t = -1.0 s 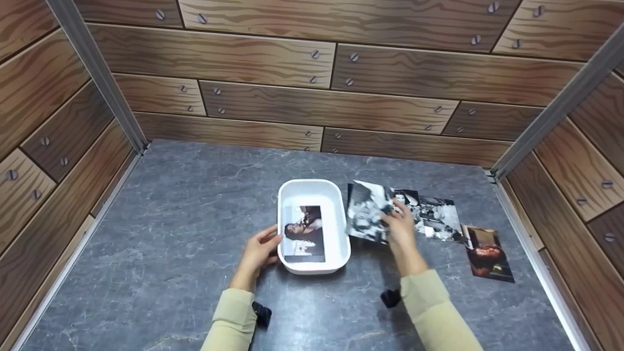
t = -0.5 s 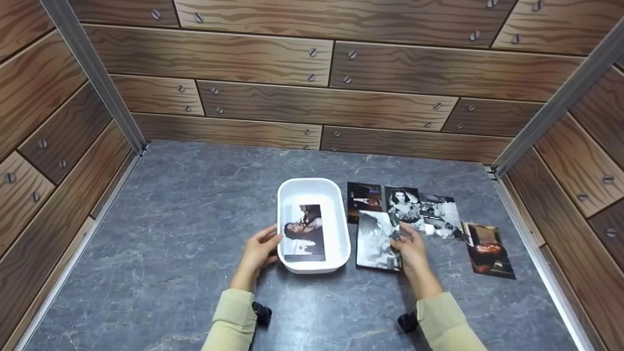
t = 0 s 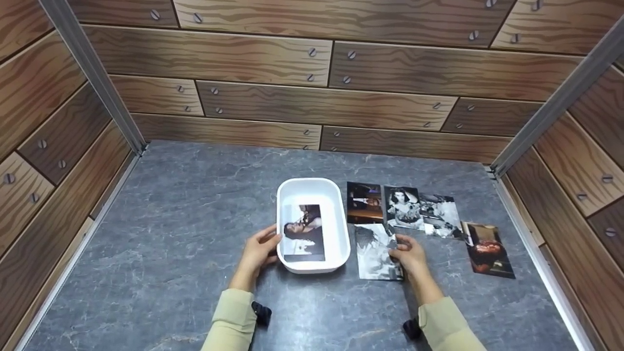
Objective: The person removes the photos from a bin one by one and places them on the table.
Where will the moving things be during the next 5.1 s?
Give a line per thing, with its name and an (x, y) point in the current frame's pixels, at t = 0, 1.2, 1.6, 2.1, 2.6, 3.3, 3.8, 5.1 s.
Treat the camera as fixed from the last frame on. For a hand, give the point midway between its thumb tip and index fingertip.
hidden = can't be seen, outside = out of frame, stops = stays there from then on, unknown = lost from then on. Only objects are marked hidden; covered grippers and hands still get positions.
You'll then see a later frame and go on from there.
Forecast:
right hand: (400, 248) (400, 225) (373, 202) (336, 215) (321, 232) (319, 238) (322, 240) (326, 226)

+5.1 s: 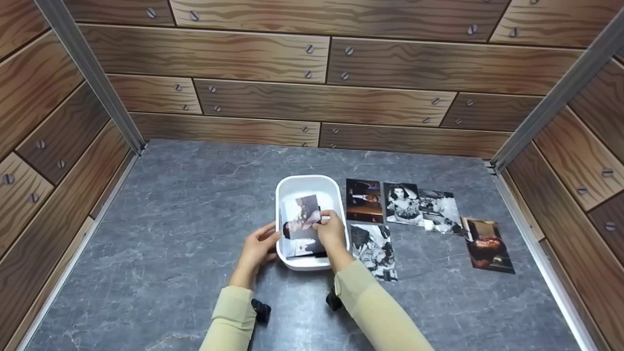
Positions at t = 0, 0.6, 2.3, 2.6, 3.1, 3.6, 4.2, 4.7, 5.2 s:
color photo of long-haired woman: (302, 225) (301, 220) hidden (417, 254) stops

